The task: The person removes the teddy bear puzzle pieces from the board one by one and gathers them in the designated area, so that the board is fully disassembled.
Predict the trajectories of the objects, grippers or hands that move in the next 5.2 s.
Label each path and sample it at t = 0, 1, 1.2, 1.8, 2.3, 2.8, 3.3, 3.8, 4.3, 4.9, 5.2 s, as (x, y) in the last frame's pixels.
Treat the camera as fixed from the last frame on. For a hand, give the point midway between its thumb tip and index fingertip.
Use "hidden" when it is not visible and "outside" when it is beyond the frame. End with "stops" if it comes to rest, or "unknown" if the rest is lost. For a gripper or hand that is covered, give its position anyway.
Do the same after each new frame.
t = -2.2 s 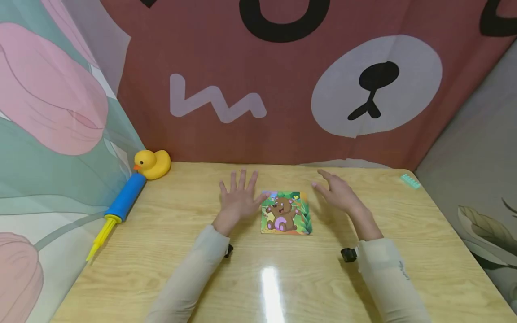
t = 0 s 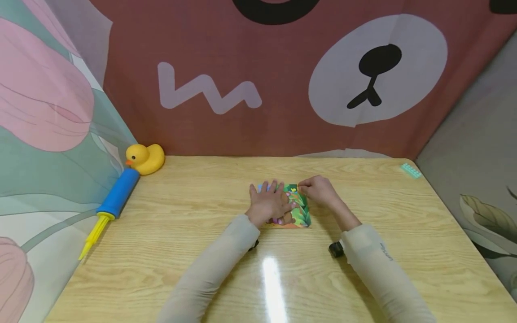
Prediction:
green and orange corner puzzle piece: (296, 190) (296, 189) (295, 188) (294, 189) (297, 188) (308, 186) (327, 183) (346, 187) (356, 189) (363, 192) (364, 193)
right hand: (301, 186) (303, 185) (303, 183) (300, 183) (304, 183) (316, 180) (336, 177) (354, 181) (363, 183) (371, 186) (372, 187)

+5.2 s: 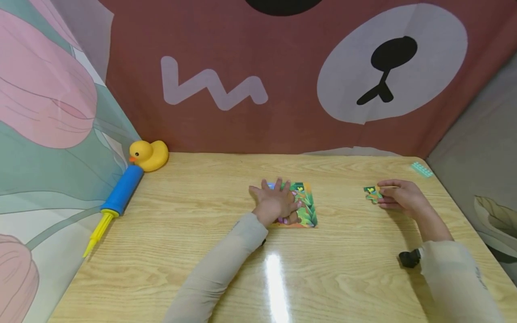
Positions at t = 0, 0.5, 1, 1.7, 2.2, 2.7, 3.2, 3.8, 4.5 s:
right hand: (382, 187) (387, 186) (389, 188) (353, 178) (322, 177) (305, 181) (302, 188) stops

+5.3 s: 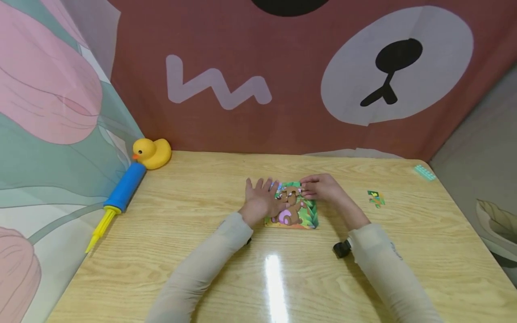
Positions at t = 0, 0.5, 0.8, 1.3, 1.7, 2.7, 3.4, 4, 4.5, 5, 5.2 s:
bear forehead puzzle piece: (292, 188) (305, 186) (318, 185) (335, 184) (344, 186) (354, 193) stops
right hand: (304, 184) (318, 181) (330, 180) (348, 179) (357, 183) (369, 188) (372, 184) (337, 175) (301, 176) (286, 186) (286, 190)

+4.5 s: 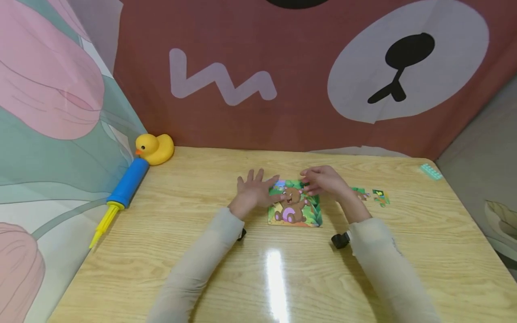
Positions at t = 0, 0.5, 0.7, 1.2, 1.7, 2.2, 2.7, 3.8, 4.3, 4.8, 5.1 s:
blue and green corner puzzle piece: (278, 186) (278, 186) (278, 186) (277, 187) (277, 186) (279, 185) (290, 179) (327, 177) (343, 180) (340, 187) (338, 188)
right hand: (306, 174) (290, 184) (290, 188) (288, 191) (287, 189) (288, 186) (299, 179) (335, 174) (352, 177) (350, 182) (348, 183)

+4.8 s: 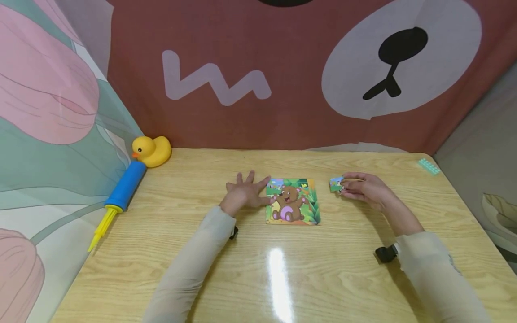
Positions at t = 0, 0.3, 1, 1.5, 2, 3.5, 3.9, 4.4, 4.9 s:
right hand: (347, 180) (345, 180) (345, 180) (343, 176) (325, 183) (314, 191) stops

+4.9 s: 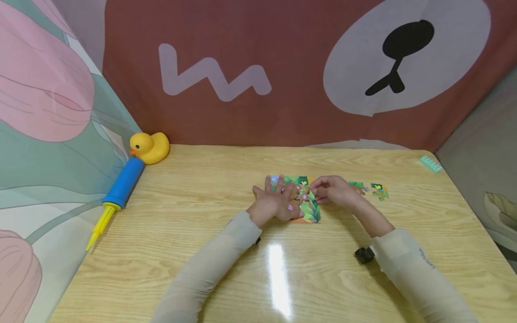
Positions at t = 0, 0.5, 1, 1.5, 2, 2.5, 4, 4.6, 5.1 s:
bear paw and leaves puzzle piece: (306, 196) (306, 194) (309, 193) (323, 191) (352, 195) (375, 205) (383, 211) (383, 211) hidden
right hand: (314, 190) (313, 188) (315, 186) (331, 184) (358, 189) (385, 199) (399, 199) (367, 183) (326, 178)

